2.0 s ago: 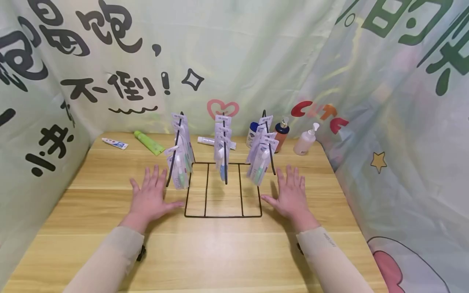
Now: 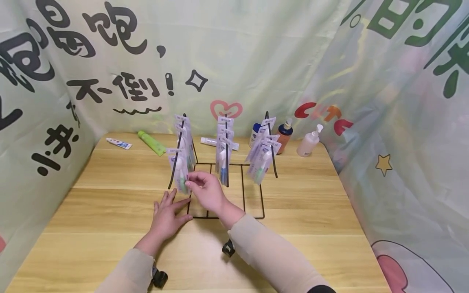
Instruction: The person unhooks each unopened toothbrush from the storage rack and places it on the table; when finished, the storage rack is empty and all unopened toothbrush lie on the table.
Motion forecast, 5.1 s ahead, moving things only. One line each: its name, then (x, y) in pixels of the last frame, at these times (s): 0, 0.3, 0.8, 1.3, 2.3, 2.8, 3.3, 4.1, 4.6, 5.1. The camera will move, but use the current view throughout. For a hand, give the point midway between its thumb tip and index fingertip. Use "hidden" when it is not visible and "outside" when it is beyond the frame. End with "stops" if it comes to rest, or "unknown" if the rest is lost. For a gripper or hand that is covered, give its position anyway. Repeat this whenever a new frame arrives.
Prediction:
packaged green toothbrush: (180, 169) (178, 173) (180, 181) (196, 217) (280, 186) stops
packaged green toothbrush: (186, 146) (186, 146) (186, 146) (186, 146) (186, 146) (186, 146) (186, 146) (185, 148) (182, 181) (274, 183)
right hand: (188, 181) (186, 185) (189, 192) (209, 226) (288, 183) (287, 185) (227, 205) (186, 157) (187, 191) (279, 195)

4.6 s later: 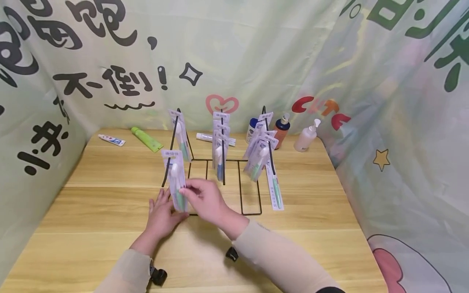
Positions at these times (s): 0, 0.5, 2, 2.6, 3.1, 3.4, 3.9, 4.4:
packaged green toothbrush: (176, 181) (272, 183) (295, 182) stops
packaged green toothbrush: (182, 136) (182, 136) (182, 136) (182, 136) (183, 133) (180, 136) (178, 167) (227, 210)
right hand: (182, 189) (277, 193) (301, 176) (196, 187) (189, 145) (186, 146) (185, 178) (236, 221)

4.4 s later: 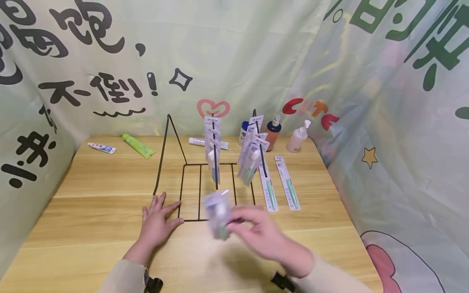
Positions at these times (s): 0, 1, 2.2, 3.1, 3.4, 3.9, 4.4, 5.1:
packaged green toothbrush: (218, 214) (308, 181) stops
packaged blue toothbrush: (213, 162) (213, 162) (213, 162) (211, 165) (213, 179) (247, 212) (335, 175) (320, 178)
right hand: (230, 224) (317, 177) (268, 185) (215, 176) (221, 190) (254, 219) (345, 173) (332, 175)

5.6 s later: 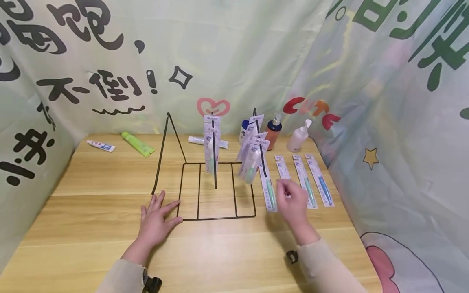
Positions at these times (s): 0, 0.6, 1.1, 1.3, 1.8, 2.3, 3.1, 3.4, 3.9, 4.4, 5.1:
packaged green toothbrush: (211, 151) (212, 150) (211, 158) (213, 172) (244, 225) (272, 254) (270, 254) (273, 260) stops
packaged purple toothbrush: (212, 122) (212, 122) (212, 122) (212, 122) (212, 122) (212, 122) (212, 122) (212, 122) (210, 139) (210, 148) (245, 231)
right hand: (282, 181) (218, 158) (219, 165) (221, 181) (251, 231) (278, 248) (275, 238) (248, 198) (217, 141) (215, 153) (252, 236)

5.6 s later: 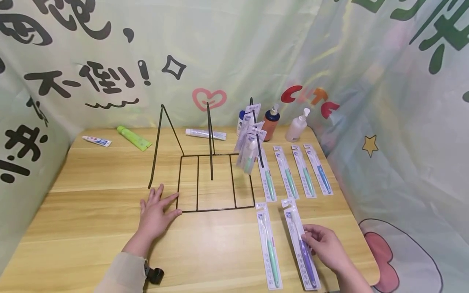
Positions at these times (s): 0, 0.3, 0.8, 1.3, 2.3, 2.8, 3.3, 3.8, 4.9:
packaged green toothbrush: (251, 151) (251, 151) (251, 151) (251, 151) (267, 199) (322, 235) (322, 245) (323, 250) (323, 250)
packaged green toothbrush: (245, 137) (245, 137) (245, 137) (245, 137) (245, 137) (245, 137) (245, 137) (245, 137) (258, 170)
right hand: (306, 233) (305, 234) (302, 238) (282, 185) (273, 205) (328, 224) (327, 233) (295, 193) (266, 173)

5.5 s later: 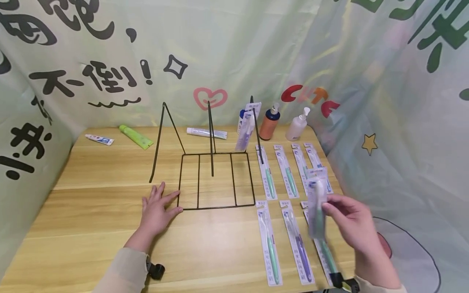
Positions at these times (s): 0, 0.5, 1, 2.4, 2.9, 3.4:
packaged green toothbrush: (317, 203) (341, 240) hidden hidden (339, 224) (339, 224)
packaged purple toothbrush: (248, 128) (248, 128) (248, 128) (252, 147) (264, 184) (354, 205)
right hand: (327, 203) (347, 229) unknown

